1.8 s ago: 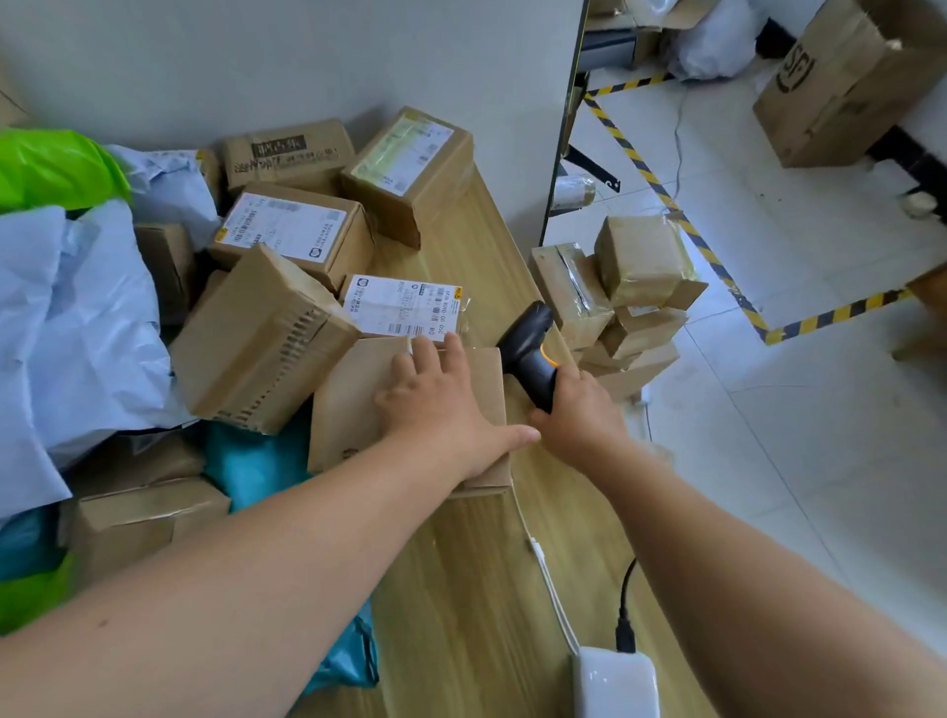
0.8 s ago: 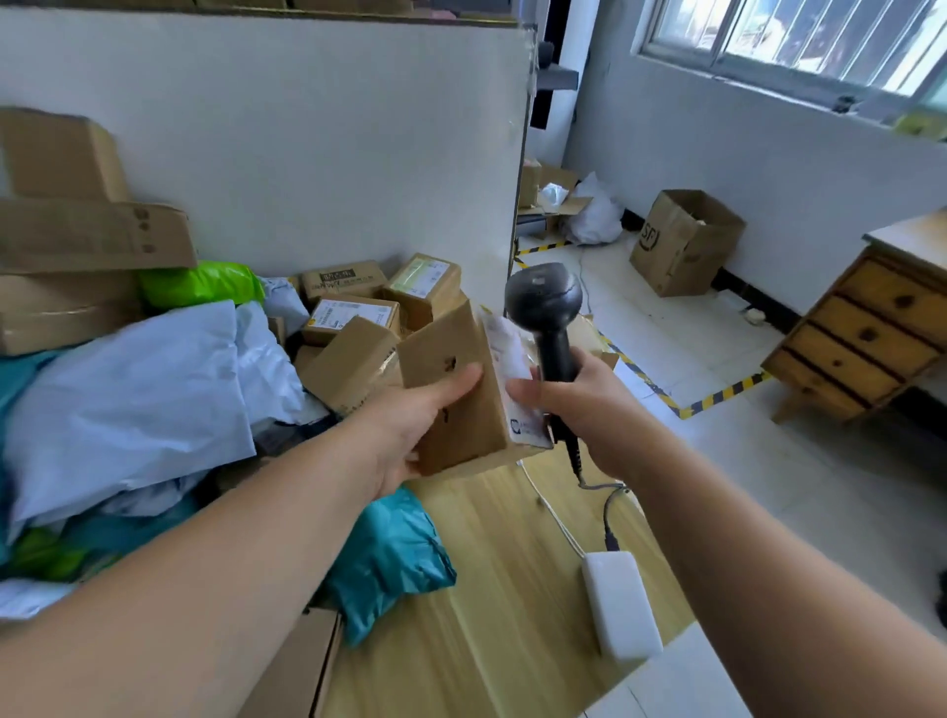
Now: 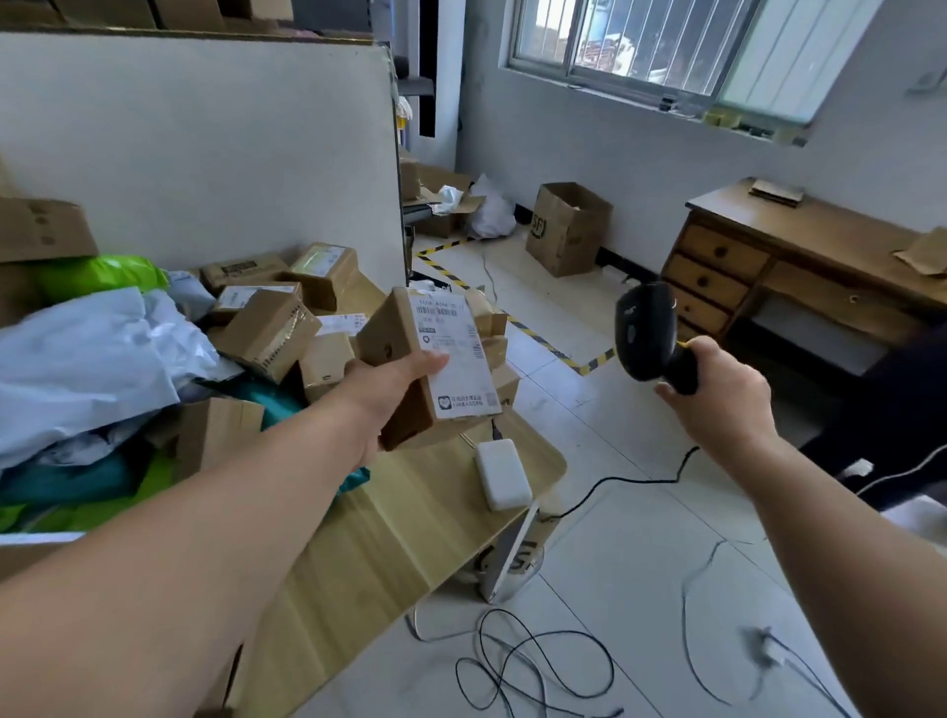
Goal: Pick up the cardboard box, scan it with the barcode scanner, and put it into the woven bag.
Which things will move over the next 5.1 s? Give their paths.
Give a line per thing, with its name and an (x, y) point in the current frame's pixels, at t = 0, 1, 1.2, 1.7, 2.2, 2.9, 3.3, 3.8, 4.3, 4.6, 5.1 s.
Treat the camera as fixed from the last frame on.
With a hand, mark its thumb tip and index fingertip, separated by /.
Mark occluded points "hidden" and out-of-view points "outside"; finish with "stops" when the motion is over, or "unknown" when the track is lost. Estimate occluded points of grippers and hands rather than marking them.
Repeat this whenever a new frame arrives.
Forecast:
black barcode scanner: (654, 338) (239, 468) outside hidden hidden outside outside outside outside outside outside
small cardboard box with white label: (429, 366) (72, 530) outside hidden outside outside outside outside hidden hidden hidden
left hand: (452, 350)/(412, 360) (94, 566)/(92, 521) outside unknown
right hand: (657, 381)/(679, 366) (191, 526)/(190, 513) outside unknown

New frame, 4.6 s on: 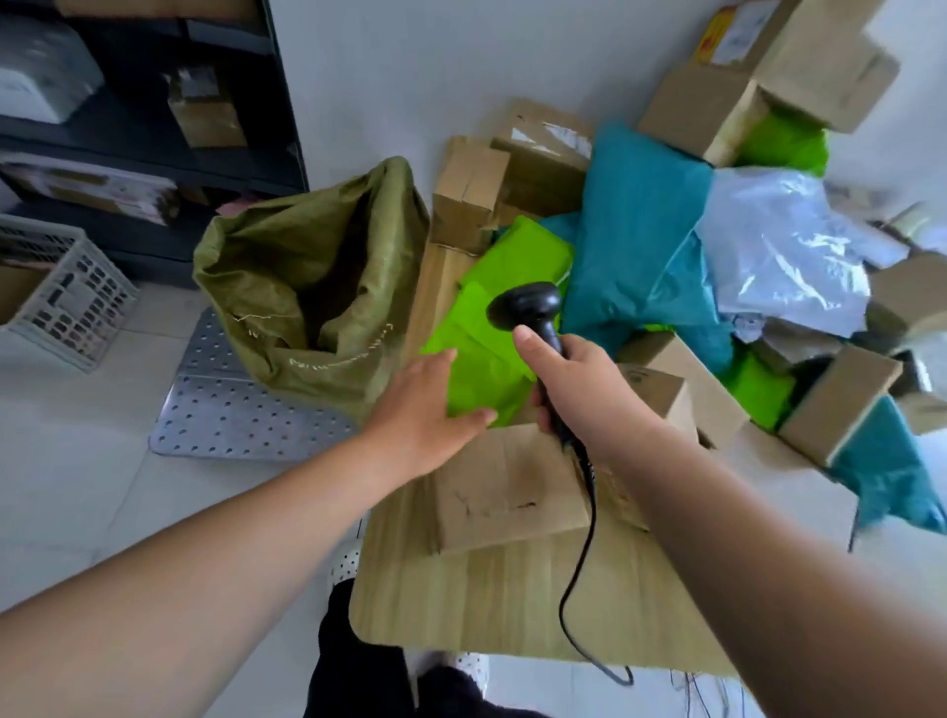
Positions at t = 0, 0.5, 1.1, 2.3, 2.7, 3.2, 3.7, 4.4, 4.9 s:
black barcode scanner: (533, 326) (622, 437) (710, 394) (503, 172) (379, 128) (351, 168) (370, 208) (462, 251) (580, 333)
cardboard box with red-stamped label: (506, 489) (516, 477) (517, 379) (357, 221) (307, 205) (285, 216) (313, 257) hidden hidden
left hand: (496, 411)/(455, 344) (517, 542)/(499, 412) (510, 395)/(542, 410) (360, 228)/(315, 208) (300, 207)/(265, 194) (279, 210)/(240, 206) (319, 245)/(270, 247) (397, 288)/(361, 239) (461, 365)/(438, 368)
right hand: (515, 324)/(533, 364) (606, 437)/(605, 469) (657, 402)/(658, 409) (485, 119)/(477, 210) (356, 85)/(366, 160) (331, 137)/(343, 191) (353, 200)/(369, 230) (446, 248)/(455, 282) (565, 321)/(567, 363)

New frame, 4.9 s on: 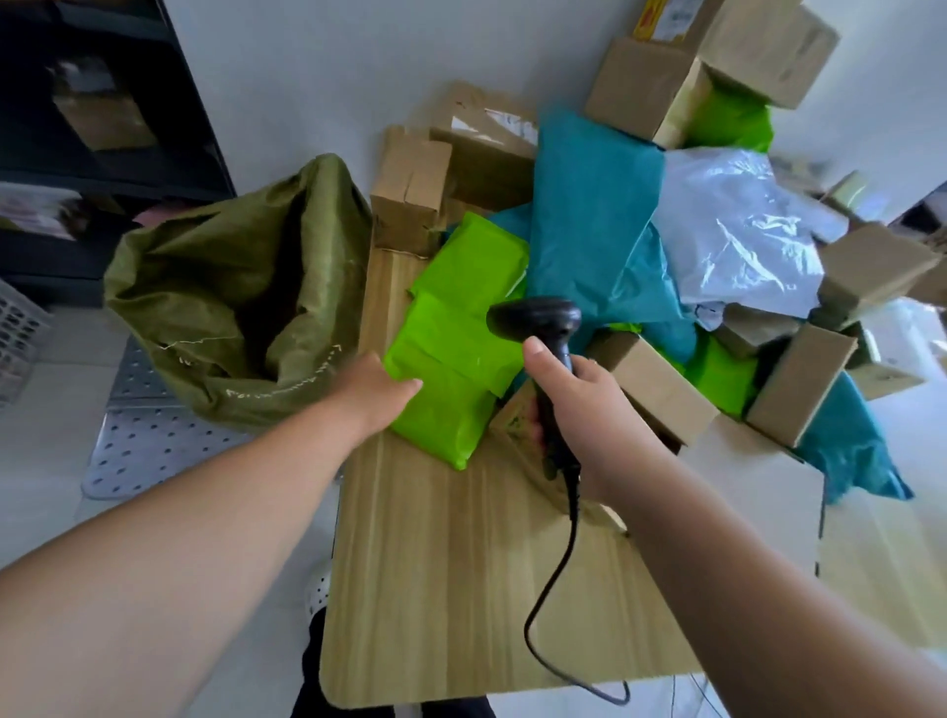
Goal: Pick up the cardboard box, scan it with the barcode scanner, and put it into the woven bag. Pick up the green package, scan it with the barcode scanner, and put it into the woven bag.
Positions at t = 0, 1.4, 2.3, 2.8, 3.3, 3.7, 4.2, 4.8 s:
black barcode scanner: (543, 348) (568, 390) (557, 344) (382, 255) (236, 194) (229, 186) (289, 216) (300, 236)
green plastic mailer package: (444, 380) (497, 436) (449, 398) (238, 284) (170, 249) (179, 246) (215, 248) (272, 297)
left hand: (419, 383)/(395, 387) (485, 428)/(477, 406) (427, 387)/(429, 382) (221, 294)/(204, 268) (161, 255)/(140, 230) (159, 245)/(148, 238) (206, 248)/(185, 248) (251, 289)/(217, 268)
right hand: (526, 337)/(532, 381) (516, 433)/(547, 421) (503, 406)/(520, 366) (349, 242)/(376, 286) (199, 160)/(236, 233) (190, 153)/(225, 216) (264, 195)/(283, 238) (277, 226)/(294, 258)

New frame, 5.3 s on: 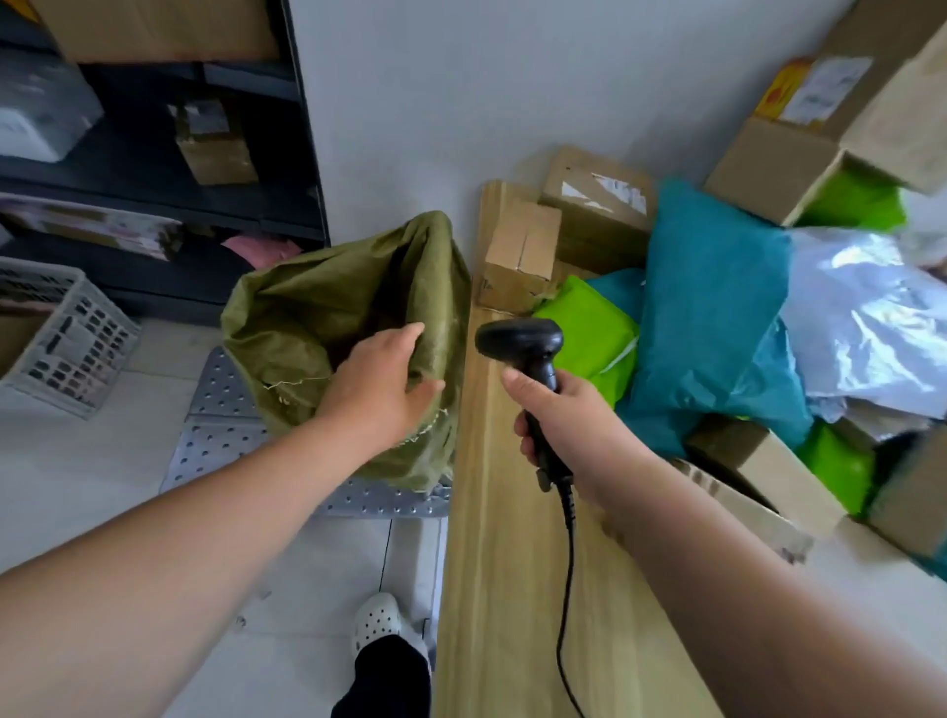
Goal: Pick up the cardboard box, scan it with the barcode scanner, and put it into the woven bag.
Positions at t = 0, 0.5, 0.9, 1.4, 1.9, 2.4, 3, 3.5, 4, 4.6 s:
black barcode scanner: (530, 367) (892, 559) (892, 588) (853, 575) (859, 552) (846, 529) (806, 474) (703, 505) (680, 413) (445, 245)
cardboard box with red mark and torn label: (740, 514) (740, 514) (746, 570) (684, 616) (704, 592) (689, 540) (642, 416) (589, 432) (521, 360) (354, 289)
left hand: (444, 374)/(420, 314) (732, 568)/(688, 458) (742, 569)/(663, 472) (681, 530)/(609, 536) (700, 535)/(673, 526) (681, 539)/(642, 494) (688, 477)/(640, 460) (615, 458)/(550, 442) (528, 379)/(494, 361) (356, 294)/(328, 281)
right hand: (503, 369)/(510, 390) (840, 592)/(861, 604) (852, 610)/(849, 589) (812, 590)/(804, 585) (800, 579)/(819, 565) (783, 574)/(805, 532) (718, 508)/(748, 474) (637, 531)/(646, 505) (627, 451)/(651, 443) (412, 216)/(433, 276)

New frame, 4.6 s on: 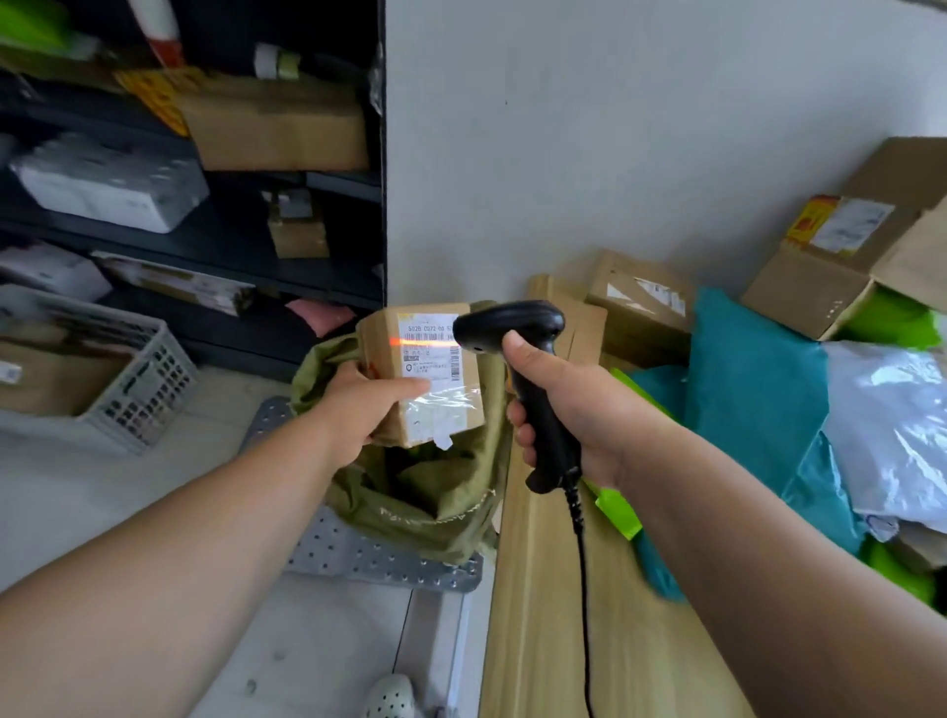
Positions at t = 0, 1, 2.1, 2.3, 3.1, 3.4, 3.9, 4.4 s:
black barcode scanner: (524, 363) (492, 376) (664, 387) (673, 407) (817, 452) outside outside (871, 532)
cardboard box with red mark and torn label: (423, 375) (399, 394) hidden hidden hidden hidden hidden hidden
small taped cardboard box: (580, 332) (580, 332) (575, 329) (568, 329) (639, 423) (753, 483) (780, 555) (554, 438)
left hand: (430, 383)/(402, 367) (416, 395)/(379, 393) (613, 371)/(567, 317) (599, 362)/(559, 314) (606, 426)/(642, 437) (696, 529)/(737, 510) (845, 635)/(776, 569) (614, 493)/(539, 439)
right hand: (498, 338)/(511, 386) (472, 353)/(479, 388) (647, 372)/(641, 402) (657, 390)/(651, 420) (751, 452)/(768, 457) (859, 541)/(897, 523) outside (827, 512)/(833, 567)

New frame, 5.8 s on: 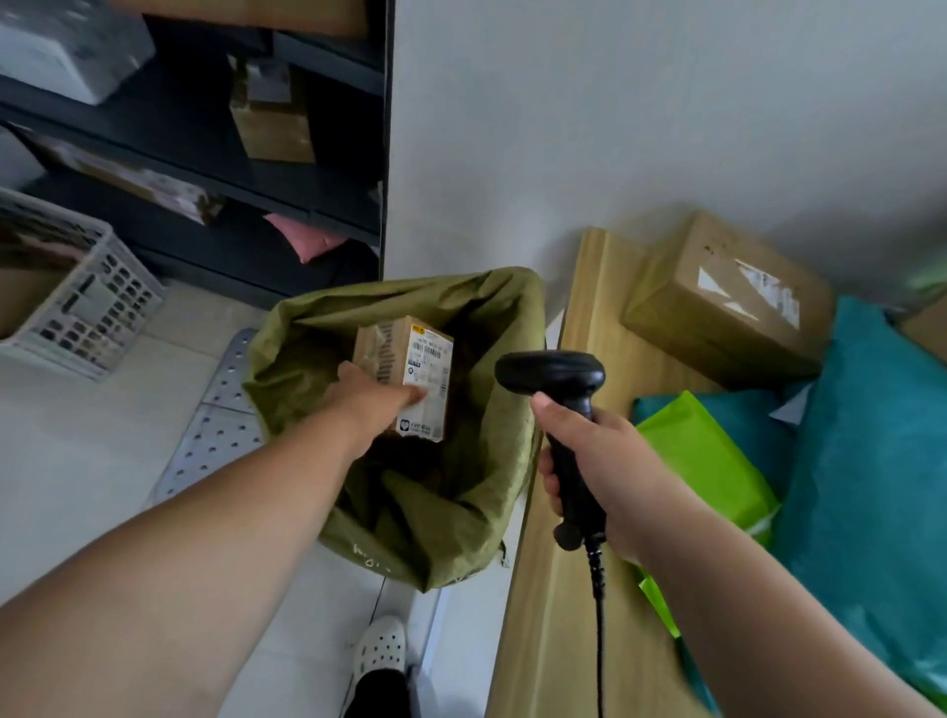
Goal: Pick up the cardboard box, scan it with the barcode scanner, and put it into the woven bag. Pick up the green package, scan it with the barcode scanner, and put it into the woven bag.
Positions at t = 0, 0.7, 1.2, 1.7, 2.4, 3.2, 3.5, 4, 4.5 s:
black barcode scanner: (559, 410) (749, 494) (881, 615) (906, 683) outside outside outside outside outside
small taped cardboard box: (404, 378) (396, 413) stops
green plastic mailer package: (707, 466) (707, 466) (682, 511) (701, 547) (648, 711) (615, 690) (636, 696) outside (767, 680)
left hand: (428, 390)/(369, 373) (609, 408)/(567, 334) (688, 503)/(623, 415) (666, 537)/(658, 508) outside (599, 704)/(562, 669) (650, 654)/(612, 548) (642, 676)/(613, 644) (674, 651)/(691, 667)
right hand: (530, 396)/(538, 426) (712, 482)/(719, 516) (840, 601)/(853, 648) (858, 672)/outside outside outside outside outside outside

